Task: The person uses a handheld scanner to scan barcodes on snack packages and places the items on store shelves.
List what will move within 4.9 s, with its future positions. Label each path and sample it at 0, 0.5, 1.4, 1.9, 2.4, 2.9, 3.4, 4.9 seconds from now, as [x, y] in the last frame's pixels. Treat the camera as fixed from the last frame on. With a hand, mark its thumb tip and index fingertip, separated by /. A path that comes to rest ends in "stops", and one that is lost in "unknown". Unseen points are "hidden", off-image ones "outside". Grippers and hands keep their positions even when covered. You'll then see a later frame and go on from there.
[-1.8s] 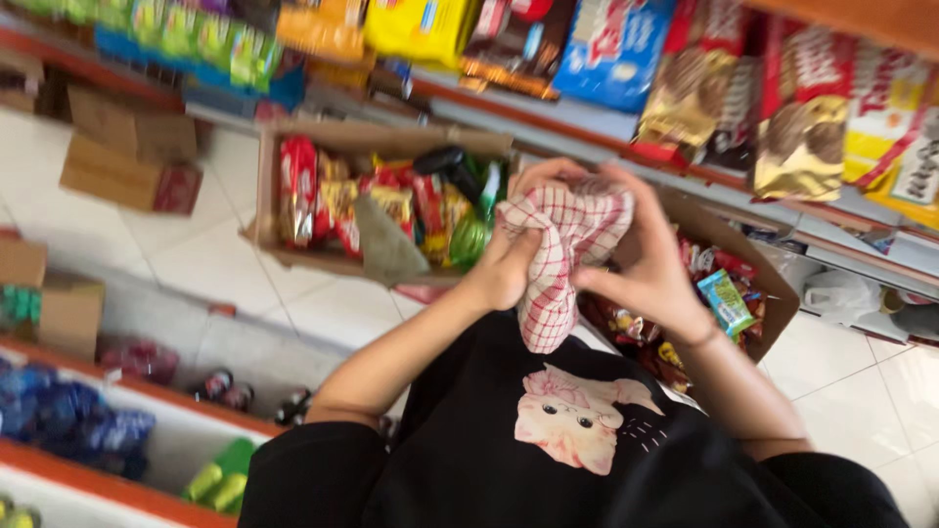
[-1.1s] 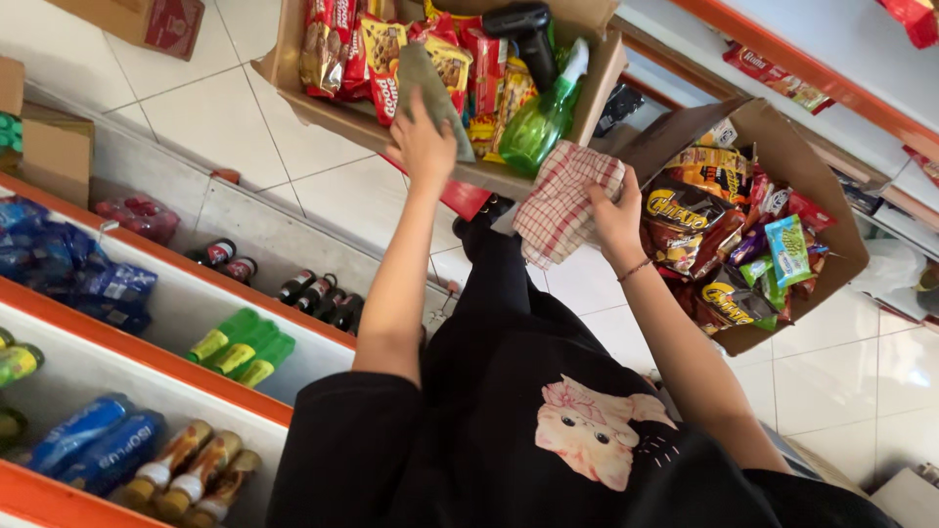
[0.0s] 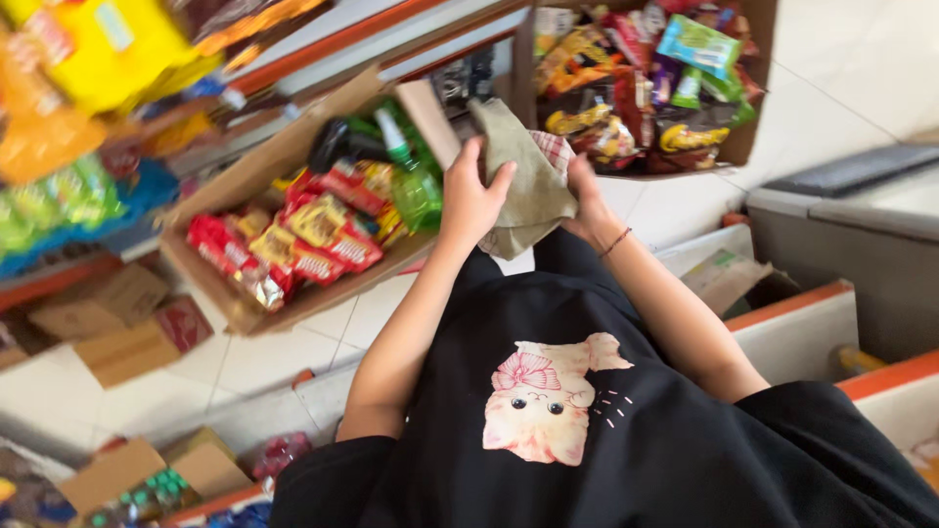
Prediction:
red and white checkered cloth: [553, 154] [655, 105] [685, 139] stops
olive green cloth: [519, 179] [610, 108] [644, 144] stops
green spray bottle: [412, 183] [412, 183] [395, 206] [382, 209] [485, 206] [693, 169] [731, 116] [717, 100]
black handheld barcode scanner: [342, 144] [342, 144] [342, 144] [321, 172] [440, 148] [605, 90] [585, 95] [382, 224]
left hand: [509, 165]/[492, 143] [574, 167]/[567, 137] [365, 164]/[355, 164] [360, 153]/[336, 148] [462, 181]/[446, 157] [605, 135]/[581, 89] [589, 129]/[562, 92] [411, 239]/[405, 235]
right hand: [569, 152]/[534, 147] [618, 126]/[633, 92] [406, 192]/[399, 144] [403, 230]/[402, 164] [483, 238]/[496, 172] [648, 189]/[709, 146] [691, 129]/[739, 91] [422, 221]/[435, 201]

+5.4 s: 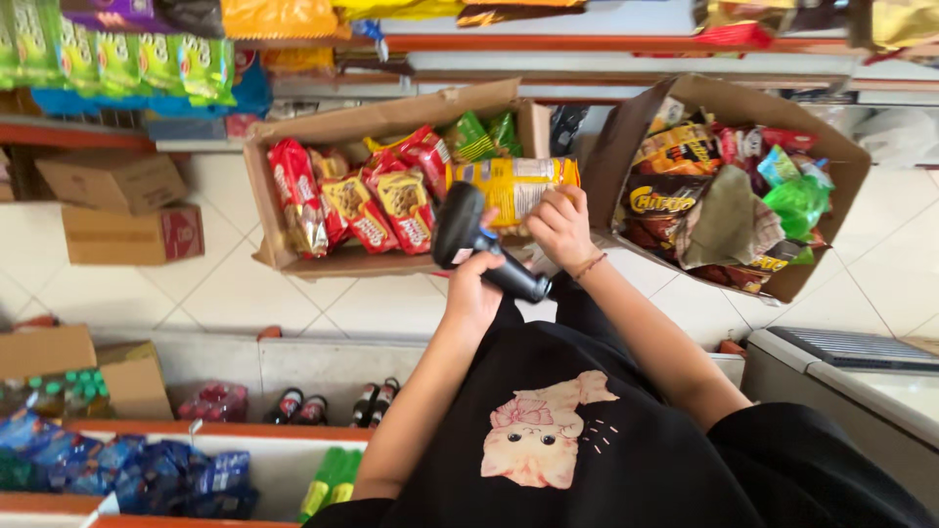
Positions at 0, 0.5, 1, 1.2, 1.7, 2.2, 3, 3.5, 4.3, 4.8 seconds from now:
black handheld barcode scanner: [469, 235] [483, 212] [565, 214] [599, 225] [692, 282] [579, 178] outside outside outside [560, 171]
yellow Gangsar peanut bag: [516, 191] [582, 179] [707, 186] [726, 182] [754, 169] [754, 168] outside outside outside hidden
left hand: [501, 267]/[490, 216] [519, 249]/[519, 187] [573, 246]/[567, 214] [582, 265]/[593, 223] [684, 329]/[737, 225] [595, 244]/[620, 153] [854, 47]/outside outside outside [578, 194]/[552, 160]
right hand: [528, 227]/[528, 222] [665, 192]/[626, 159] [735, 211]/[750, 147] [756, 208]/[773, 142] [776, 190]/[741, 152] [787, 180]/[870, 89] outside outside outside outside

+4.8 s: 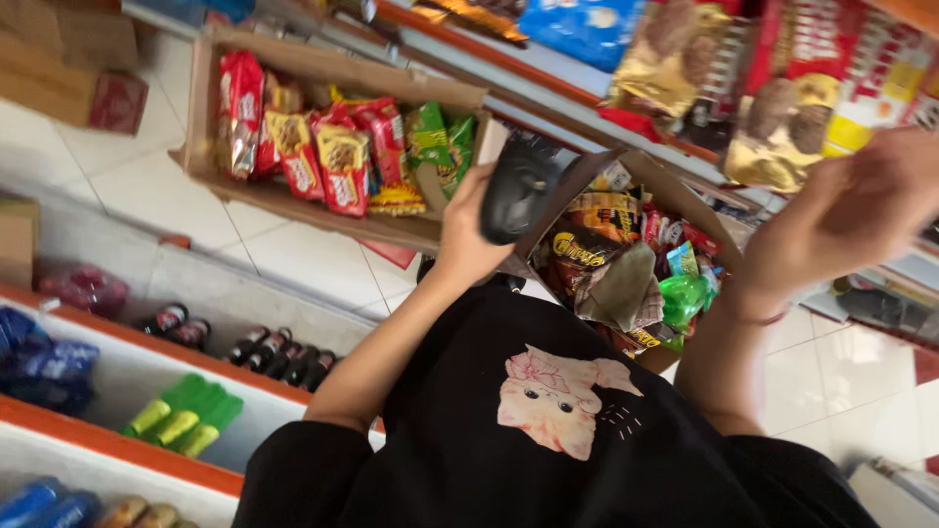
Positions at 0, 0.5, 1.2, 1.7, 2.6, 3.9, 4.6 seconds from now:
black handheld barcode scanner: [518, 188] [326, 187] [325, 185] [347, 160] [378, 176] [454, 115] hidden
red and yellow Good Time Classic cookie pack: [343, 167] [343, 167] [375, 153] [441, 168] [476, 172] [761, 69] hidden
left hand: [525, 214]/[514, 175] [352, 202]/[333, 192] [341, 206]/[337, 171] [357, 212]/[383, 151] [377, 239]/[405, 184] [498, 173]/outside unknown
right hand: [840, 153]/[849, 143] [405, 181]/[396, 158] [416, 169]/[400, 129] [490, 185]/[508, 158] [495, 255]/[490, 242] [775, 176]/[869, 141] unknown

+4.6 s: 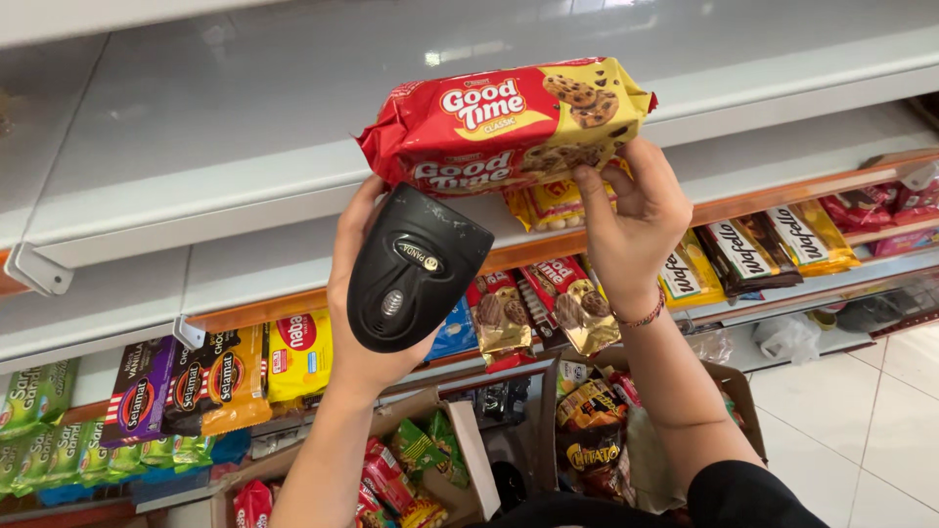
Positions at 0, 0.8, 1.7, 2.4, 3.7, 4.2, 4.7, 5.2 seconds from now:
black handheld barcode scanner: [415, 268] [423, 239] [421, 215] [377, 321] [338, 493] [354, 499] outside [356, 498]
red and yellow Good Time Classic cookie pack: [506, 126] [481, 101] [484, 92] [454, 108] stops
red and blue Good Time Rainbow cookie pack: [326, 479] [326, 479] [326, 479] [326, 479] [326, 479] [354, 457] [389, 454] [413, 435]
left hand: [455, 284]/[393, 188] [451, 245]/[426, 204] [446, 240]/[423, 185] [403, 356]/[378, 290] [358, 496]/[346, 493] [379, 522]/[359, 499] outside/[362, 501] outside/[374, 475]
right hand: [583, 167]/[609, 129] [575, 137]/[586, 119] [566, 148]/[578, 119] [607, 170]/[623, 137] [378, 500]/[374, 460] [372, 465]/[368, 454] [429, 396]/[405, 419] [464, 385]/[438, 389]

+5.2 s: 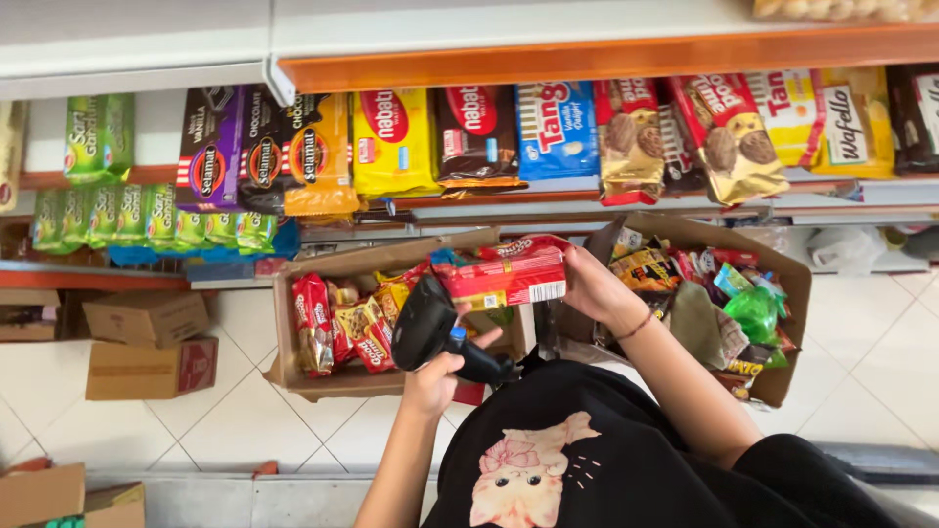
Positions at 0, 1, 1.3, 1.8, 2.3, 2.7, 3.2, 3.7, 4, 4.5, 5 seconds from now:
black handheld barcode scanner: [430, 323] [508, 309] [430, 297] [477, 303] [497, 304] [409, 257] outside outside outside outside [368, 325]
red and blue Good Time Rainbow cookie pack: [500, 276] [549, 237] [530, 266] [531, 295] [569, 166] [477, 109] outside outside outside outside hidden
left hand: [456, 367]/[450, 305] [527, 341]/[512, 302] [459, 342]/[456, 268] [499, 349]/[465, 267] [529, 340]/[509, 292] [466, 269]/[346, 189] [316, 18]/outside outside outside [288, 69]/[238, 23] [394, 338]/[387, 332]
right hand: [566, 237]/[527, 238] [575, 272]/[587, 226] [567, 308]/[564, 302] [546, 294]/[523, 204] [575, 186]/[679, 127] [542, 135]/[599, 36] outside outside outside outside unknown

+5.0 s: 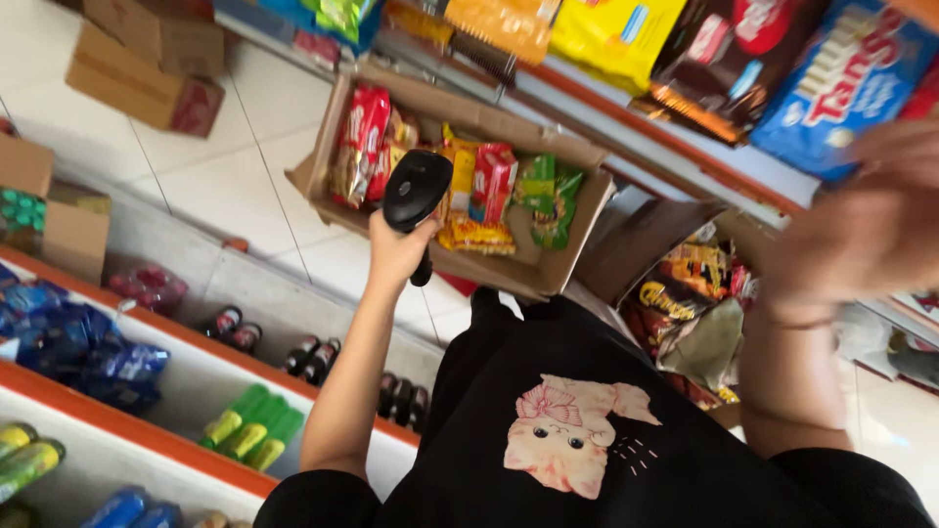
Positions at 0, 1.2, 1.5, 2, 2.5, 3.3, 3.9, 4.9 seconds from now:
black handheld barcode scanner: [417, 191] [479, 212] [480, 220] [540, 262] [530, 258] [531, 250] outside hidden
red and blue Good Time Rainbow cookie pack: [491, 182] [521, 196] [566, 206] [596, 225] [616, 250] [640, 252] hidden hidden
left hand: [437, 219]/[432, 209] [493, 248]/[495, 214] [497, 265]/[502, 233] [529, 293]/[545, 253] [532, 305]/[543, 242] [556, 298]/[563, 206] unknown

